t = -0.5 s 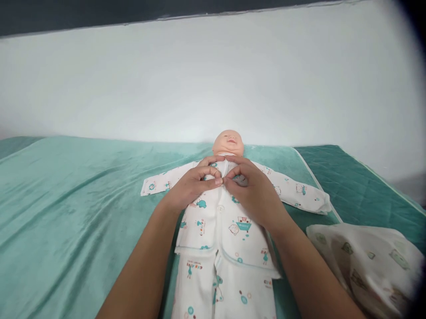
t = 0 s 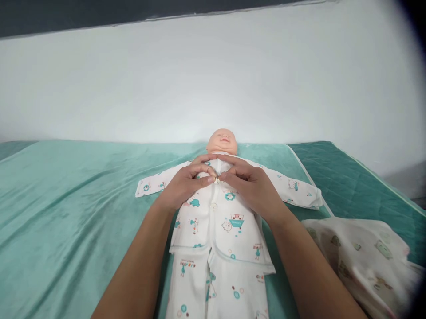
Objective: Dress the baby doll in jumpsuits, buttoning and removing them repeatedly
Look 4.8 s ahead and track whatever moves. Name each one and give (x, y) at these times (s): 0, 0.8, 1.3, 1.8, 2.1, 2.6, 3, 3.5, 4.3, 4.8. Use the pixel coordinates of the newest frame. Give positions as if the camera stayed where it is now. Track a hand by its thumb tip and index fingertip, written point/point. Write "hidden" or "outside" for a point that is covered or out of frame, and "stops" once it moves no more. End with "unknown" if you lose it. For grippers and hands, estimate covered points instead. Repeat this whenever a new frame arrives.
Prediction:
left hand: (216, 177)/(217, 181) (213, 187)/(214, 188) (213, 209)/(217, 209) (214, 209)/(216, 209) (218, 206)/(218, 207) (215, 201)/(218, 206) (213, 200)/(217, 203) (214, 201)/(217, 205) (216, 208)/(214, 209) (213, 208)/(213, 208)
right hand: (224, 175)/(226, 188) (216, 191)/(219, 195) (222, 206)/(224, 206) (220, 208)/(220, 213) (219, 206)/(221, 213) (221, 206)/(220, 211) (223, 202)/(219, 212) (228, 202)/(221, 211) (226, 199)/(222, 212) (224, 202)/(220, 212)

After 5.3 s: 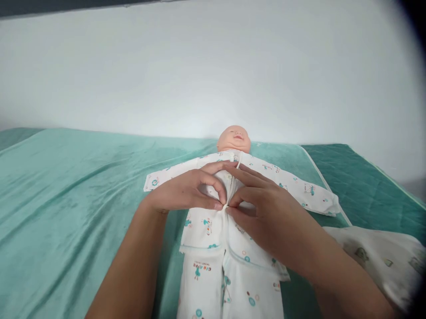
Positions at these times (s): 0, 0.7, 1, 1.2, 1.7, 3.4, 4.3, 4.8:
baby doll with white cloth body: (234, 142) (234, 142) (234, 142) (234, 142) (234, 142) (234, 142) (234, 142) (221, 146)
white baby shirt with teal prints: (228, 206) (230, 206) (266, 191) (270, 197) (275, 198) (186, 205) (183, 193) (185, 202)
left hand: (226, 210)/(229, 208) (231, 209)/(231, 207) (206, 165)/(206, 170) (212, 161)/(213, 157) (183, 154)/(182, 150) unknown
right hand: (238, 201)/(236, 219) (229, 206)/(230, 214) (273, 164)/(272, 169) (263, 161)/(266, 157) (278, 162)/(283, 154) (266, 177)/(260, 161) (263, 170)/(253, 157) (196, 159)/(190, 151)

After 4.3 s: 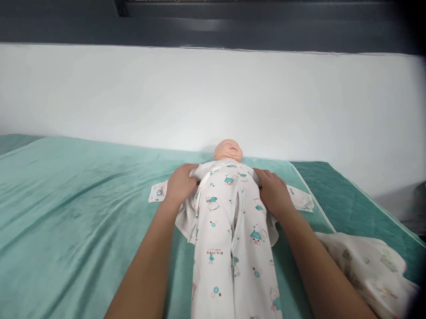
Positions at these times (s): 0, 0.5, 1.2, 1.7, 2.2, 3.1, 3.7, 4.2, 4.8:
baby doll with white cloth body: (228, 157) (226, 161) (233, 164) (240, 169) (237, 170) (236, 166) (233, 165) (225, 163) (221, 162)
white baby shirt with teal prints: (188, 204) (190, 213) (195, 210) (202, 207) (201, 215) (268, 206) (270, 212) (266, 209) (264, 205)
left hand: (193, 180)/(200, 166) (191, 177)/(197, 169) (183, 178)/(192, 170) (185, 184)/(193, 178) (204, 182)/(201, 174) (197, 179)/(194, 170) (268, 186)/(267, 183) (263, 189)/(265, 183) (258, 177)/(261, 172)
right hand: (260, 184)/(251, 171) (204, 172)/(198, 165) (205, 181)/(204, 174) (222, 168)/(217, 159) (211, 175)/(206, 167) (279, 182)/(274, 172) (276, 180)/(274, 176) (280, 181)/(277, 178) (285, 177)/(280, 178)

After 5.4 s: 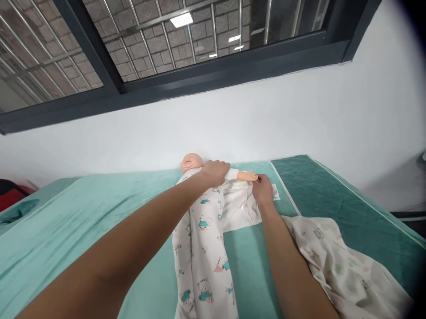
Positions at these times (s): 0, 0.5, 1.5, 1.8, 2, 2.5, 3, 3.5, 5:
baby doll with white cloth body: (196, 174) (208, 176) (209, 203) stops
white baby pants with teal prints: (202, 246) (202, 246) (202, 246) (202, 246) (202, 246) (203, 274) (204, 283) (204, 289) (210, 274)
left hand: (221, 178)/(225, 173) (243, 185)/(244, 180) (198, 184)/(197, 194) (198, 185)/(193, 199) (195, 190)/(191, 204) (183, 208)/(185, 215) (181, 217)/(181, 231) (187, 235)/(186, 230) (196, 244)/(194, 247)
right hand: (254, 178)/(253, 176) (255, 170)/(253, 163) (206, 192)/(209, 184) (205, 193)/(209, 193) (216, 190)/(220, 199) (230, 214)/(233, 223) (230, 215)/(242, 230) (224, 223)/(233, 228) (232, 215)/(239, 222)

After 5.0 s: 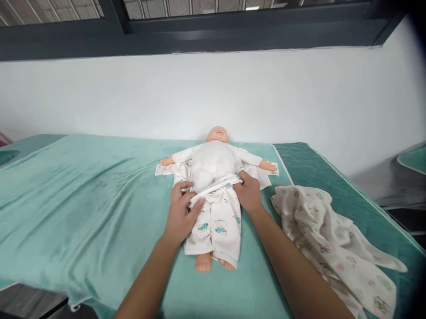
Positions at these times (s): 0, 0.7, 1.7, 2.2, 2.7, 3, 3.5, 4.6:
white baby pants with teal prints: (215, 220) (215, 221) (218, 210) (219, 207) (222, 214) (218, 215) (213, 229) (196, 177)
left hand: (202, 197)/(199, 201) (202, 197)/(199, 200) (200, 188)/(198, 192) (200, 191)/(197, 200) (204, 216)/(196, 219) (199, 215)/(196, 216) (189, 248)/(183, 255) (45, 84)/(75, 119)
right hand: (235, 179)/(241, 185) (234, 201)/(237, 203) (223, 208)/(231, 202) (229, 195)/(233, 197) (230, 201)/(233, 205) (222, 256)/(227, 232) (223, 278)/(231, 254) unknown

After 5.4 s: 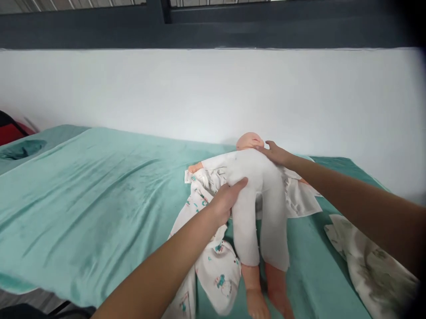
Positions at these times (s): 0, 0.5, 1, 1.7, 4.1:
baby doll with white cloth body: (255, 175) (183, 160) (162, 160) stops
white baby shirt with teal prints: (293, 195) (293, 195) (293, 195) (278, 197) outside
white baby pants with teal prints: (206, 244) (206, 244) (206, 244) (218, 224) outside
left hand: (249, 180)/(250, 181) (167, 153)/(176, 163) (143, 164)/(143, 164) (237, 206)/(250, 196) outside
right hand: (254, 147)/(266, 143) (192, 132)/(203, 130) (211, 143)/(216, 153) (261, 178)/(251, 181) unknown

